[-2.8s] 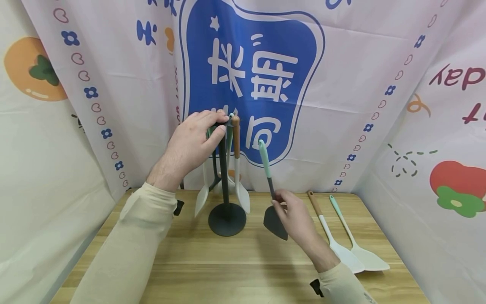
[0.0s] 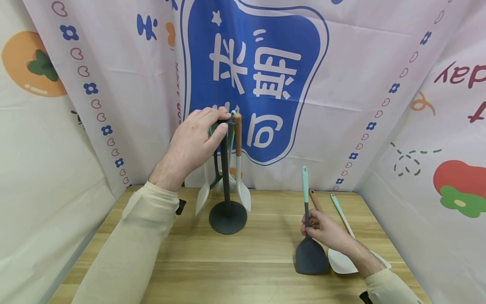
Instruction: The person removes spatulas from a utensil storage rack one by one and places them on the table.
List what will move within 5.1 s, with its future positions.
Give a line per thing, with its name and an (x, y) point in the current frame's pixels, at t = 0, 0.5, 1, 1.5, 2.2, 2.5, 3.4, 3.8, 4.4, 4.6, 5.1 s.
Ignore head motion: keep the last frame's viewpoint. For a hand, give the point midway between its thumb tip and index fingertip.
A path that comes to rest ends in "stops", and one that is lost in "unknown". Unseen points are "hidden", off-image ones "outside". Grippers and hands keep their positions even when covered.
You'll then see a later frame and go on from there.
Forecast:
right hand: (296, 226) (296, 219) (297, 219) (298, 221) (298, 222) (298, 224) (299, 226) (298, 223) (281, 211) (274, 205) (258, 194)

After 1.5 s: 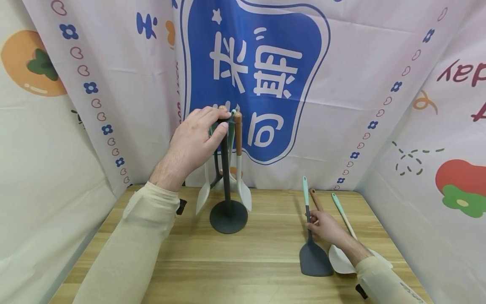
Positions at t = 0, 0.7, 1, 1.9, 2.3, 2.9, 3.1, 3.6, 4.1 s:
right hand: (299, 221) (299, 221) (299, 223) (300, 226) (299, 223) (281, 211) (274, 204) (259, 194) (247, 185)

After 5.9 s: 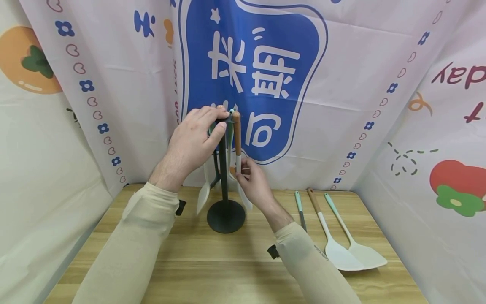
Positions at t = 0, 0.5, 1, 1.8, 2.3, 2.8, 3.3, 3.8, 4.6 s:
white spatula with wooden handle: (238, 163) (241, 164) (247, 166) (258, 173) (271, 179) (277, 189) (280, 200) (280, 210) (285, 219)
right hand: (230, 169) (232, 170) (236, 170) (248, 176) (261, 183) (268, 192) (270, 201) (271, 208) (276, 215)

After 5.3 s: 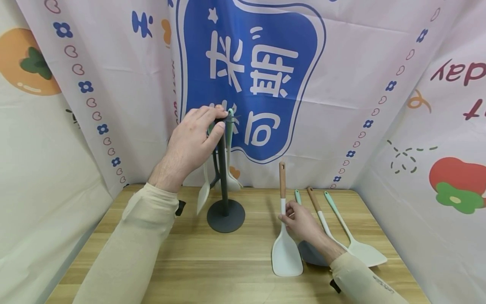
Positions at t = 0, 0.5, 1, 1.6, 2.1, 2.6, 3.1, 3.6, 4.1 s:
right hand: (275, 214) (274, 216) (274, 217) (275, 220) (275, 212) (271, 201) stops

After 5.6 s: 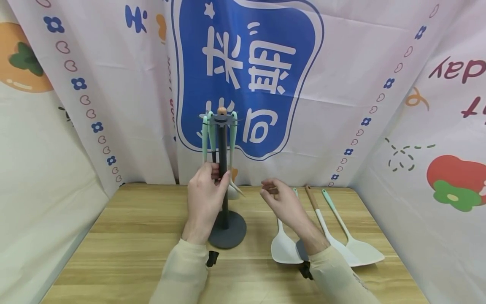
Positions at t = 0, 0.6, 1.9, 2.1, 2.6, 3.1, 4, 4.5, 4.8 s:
cream spatula with mint handle: (232, 157) (237, 163) (238, 164) (240, 160) (246, 162) (255, 166) (264, 174) (265, 186) (264, 192)
left hand: (219, 170) (224, 175) stops
right hand: (254, 186) (236, 173) (230, 167) (231, 166) (238, 166) (247, 167) (256, 177) (257, 187) (256, 193)

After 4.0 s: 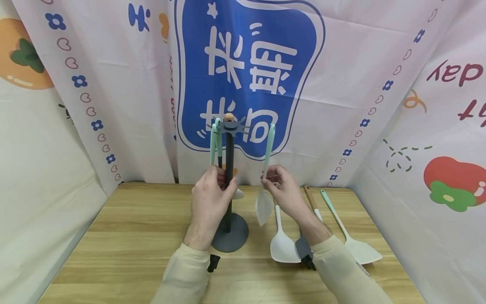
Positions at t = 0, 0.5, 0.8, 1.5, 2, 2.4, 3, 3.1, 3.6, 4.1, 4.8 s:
cream spatula with mint handle: (265, 174) (265, 185) (264, 191) (259, 208) (257, 213) (257, 212) (256, 217) (256, 217) (255, 219) stops
right hand: (257, 177) (257, 187) (256, 193) (250, 204) (249, 208) (249, 208) (250, 211) (250, 211) (249, 213) (249, 215) (244, 200)

